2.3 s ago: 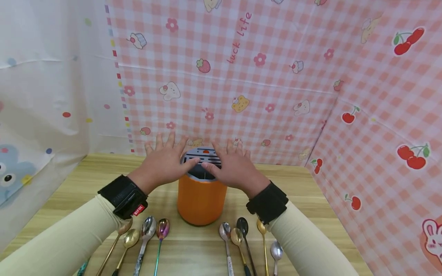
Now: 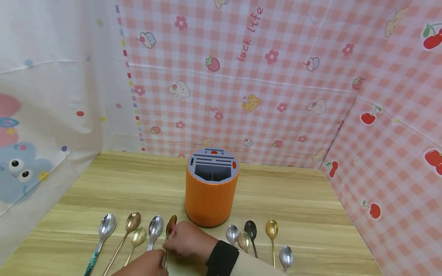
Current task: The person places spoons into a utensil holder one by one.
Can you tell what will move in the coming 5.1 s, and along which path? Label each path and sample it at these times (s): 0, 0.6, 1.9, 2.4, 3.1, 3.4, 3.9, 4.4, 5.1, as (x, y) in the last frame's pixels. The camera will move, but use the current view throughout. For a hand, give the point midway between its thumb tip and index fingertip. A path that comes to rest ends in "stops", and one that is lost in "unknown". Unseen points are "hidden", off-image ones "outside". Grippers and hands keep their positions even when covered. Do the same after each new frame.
iridescent rainbow spoon: (169, 234) (193, 167) (227, 161) (234, 163) stops
silver spoon with dark marbled handle: (154, 232) (154, 232) (154, 232) (154, 232) (152, 241) (151, 241) (154, 241) (159, 212) (210, 145)
left hand: (166, 266) (192, 198) (212, 159) (178, 183) (150, 253) (149, 263) (152, 255) (163, 221) (210, 161)
right hand: (172, 242) (190, 168) (224, 149) (182, 186) (160, 242) (158, 243) (157, 240) (160, 204) (211, 143)

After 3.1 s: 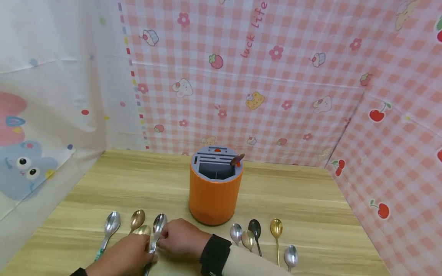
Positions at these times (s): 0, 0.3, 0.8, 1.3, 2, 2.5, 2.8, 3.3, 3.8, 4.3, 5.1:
silver spoon with dark marbled handle: (155, 239) (154, 240) (157, 239) (161, 210) (211, 144) (233, 137) (236, 145) (237, 155) (235, 149) stops
gold spoon with dark green handle: (143, 231) (143, 231) (143, 231) (143, 231) (143, 231) (143, 231) (143, 231) (143, 231) (143, 231) (143, 231) (136, 249)
left hand: (154, 251) (153, 261) (156, 253) (166, 219) (213, 159) (232, 152) (232, 159) (225, 158) (208, 162) (177, 201) (141, 244)
right hand: (164, 240) (162, 241) (160, 238) (164, 202) (214, 142) (231, 137) (231, 145) (236, 141) (217, 149) (174, 190) (148, 241)

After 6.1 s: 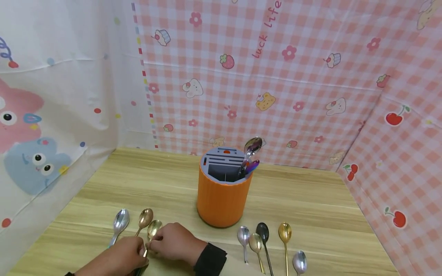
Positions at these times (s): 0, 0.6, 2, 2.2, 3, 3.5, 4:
gold spoon with dark green handle: (148, 244) (155, 225) (216, 139) (217, 144) (223, 158) (227, 168) (227, 168)
left hand: (147, 253) (159, 224) (216, 153) (216, 158) (200, 161) (170, 195) (149, 228)
right hand: (154, 243) (157, 211) (214, 135) (214, 142) (206, 153) (171, 184) (154, 218)

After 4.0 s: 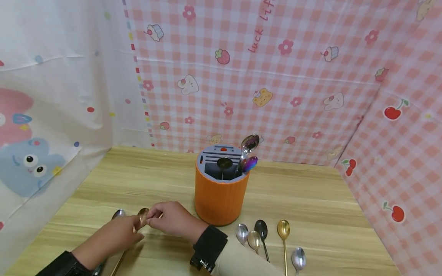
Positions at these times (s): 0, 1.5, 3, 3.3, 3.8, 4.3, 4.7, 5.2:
long rose-gold spoon: (135, 231) (153, 223) (210, 131) (206, 147) (201, 154) stops
silver spoon with teal handle: (117, 216) (117, 216) (117, 216) (117, 216) (117, 216) (117, 216) (110, 240) (115, 241)
left hand: (145, 229) (154, 225) (214, 163) (212, 168) (192, 162) (150, 191) (125, 219) (125, 233)
right hand: (150, 218) (153, 210) (206, 108) (202, 127) (191, 135) (161, 170) (147, 203) (147, 226)

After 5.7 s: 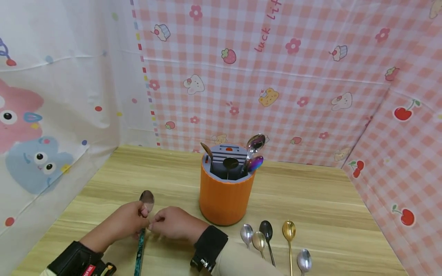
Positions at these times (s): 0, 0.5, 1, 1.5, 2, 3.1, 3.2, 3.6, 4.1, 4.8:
silver spoon with teal handle: (143, 228) (158, 184) (195, 133) (211, 125) (212, 150) (209, 156) stops
silver spoon with pale pink handle: (247, 235) (247, 235) (247, 235) (247, 235) (247, 235) (247, 235) (247, 235) (250, 253) (249, 252) (252, 230)
left hand: (151, 216) (164, 169) (194, 124) (211, 116) (213, 123) (236, 229) (237, 236) (242, 254) (247, 258) (246, 234)
right hand: (152, 225) (158, 195) (192, 149) (207, 140) (213, 144) (238, 224) (240, 229) (245, 238) (247, 233) (245, 230)

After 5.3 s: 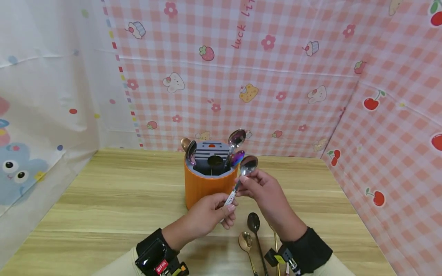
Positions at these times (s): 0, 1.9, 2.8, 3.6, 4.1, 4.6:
silver spoon with pale pink handle: (236, 189) (199, 160) stops
gold spoon with dark green handle: (249, 254) (249, 254) (249, 253) (250, 253) (254, 241) (243, 219)
left hand: (234, 203) (223, 180) (236, 250) (240, 258) (250, 252) (244, 225)

